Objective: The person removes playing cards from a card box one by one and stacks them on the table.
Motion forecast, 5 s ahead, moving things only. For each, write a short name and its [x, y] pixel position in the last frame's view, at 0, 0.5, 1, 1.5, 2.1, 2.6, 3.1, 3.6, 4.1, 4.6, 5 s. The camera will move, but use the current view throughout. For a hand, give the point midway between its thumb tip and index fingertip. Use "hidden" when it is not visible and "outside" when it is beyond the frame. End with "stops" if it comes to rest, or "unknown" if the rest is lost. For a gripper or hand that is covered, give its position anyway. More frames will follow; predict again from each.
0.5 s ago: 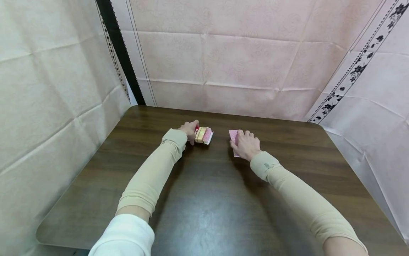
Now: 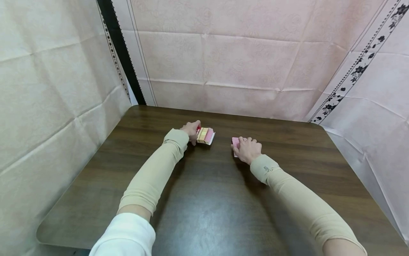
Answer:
pink-backed playing card: hidden hidden hidden [212, 135] [213, 140] [213, 140] [234, 137] [236, 144] [235, 145] [238, 145] [240, 144]
right hand: [235, 142] [214, 142] [212, 141] [211, 144] [208, 143] [215, 144] [233, 140] [236, 145] [234, 141] stops

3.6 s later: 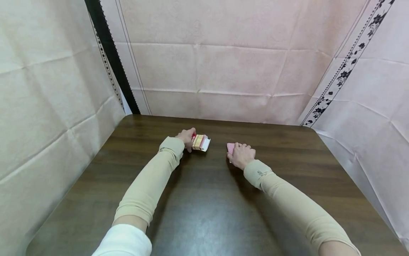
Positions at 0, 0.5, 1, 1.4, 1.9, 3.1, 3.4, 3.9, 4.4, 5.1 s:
pink-backed playing card: hidden hidden hidden hidden hidden [205, 147] [206, 145] [220, 140] [231, 146] [231, 148]
right hand: [231, 150] [229, 146] [227, 146] [227, 145] [209, 145] [203, 148] [209, 148] [221, 143] [231, 147] [231, 151]

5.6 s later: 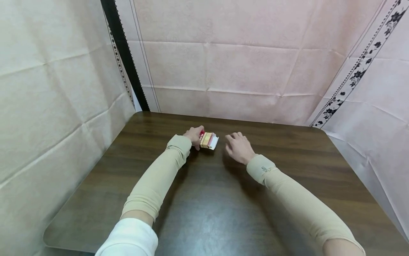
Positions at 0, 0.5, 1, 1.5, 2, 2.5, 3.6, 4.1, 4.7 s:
pink-backed playing card: hidden hidden [216, 143] [217, 145] [234, 140] [239, 146] [246, 147] stops
right hand: [225, 141] [213, 150] [214, 148] [218, 147] [232, 143] [239, 147] [217, 145] stops

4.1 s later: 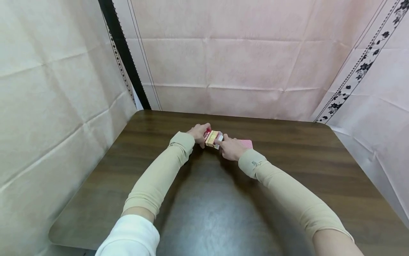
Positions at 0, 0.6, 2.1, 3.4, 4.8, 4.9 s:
red and yellow card box: [212, 138] [209, 138] [201, 137] [211, 139] [207, 138] [207, 138]
pink-backed playing card: hidden [218, 141] [240, 144] [245, 144] hidden hidden
pink-backed playing card: hidden hidden hidden [219, 140] [240, 143] [240, 144]
left hand: [205, 139] [203, 140] [195, 138] [205, 139] [201, 139] [201, 139]
right hand: [216, 146] [216, 145] [239, 145] [217, 147] [241, 143] [240, 143]

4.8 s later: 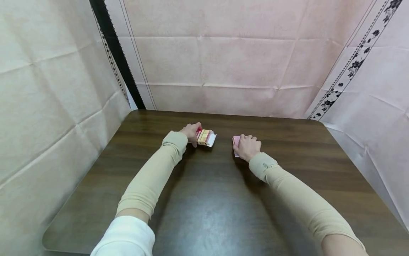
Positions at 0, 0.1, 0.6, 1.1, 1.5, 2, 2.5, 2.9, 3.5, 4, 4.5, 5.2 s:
pink-backed playing card: hidden hidden hidden hidden [211, 139] [212, 142] [220, 138] [237, 139] [237, 143] [240, 143] stops
right hand: [237, 142] [237, 142] [226, 139] [211, 148] [209, 146] [210, 146] [221, 141] [236, 141] [236, 144] [226, 139] [211, 148] [207, 146]

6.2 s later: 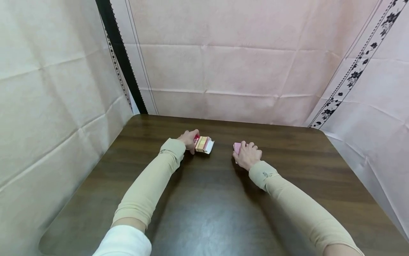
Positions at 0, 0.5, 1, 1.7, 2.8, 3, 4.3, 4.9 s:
pink-backed playing card: hidden hidden hidden [212, 147] [236, 143] [238, 147] [244, 151] [244, 151]
right hand: [238, 149] [229, 145] [213, 152] [208, 151] [235, 147] [236, 149] [209, 151] [220, 149]

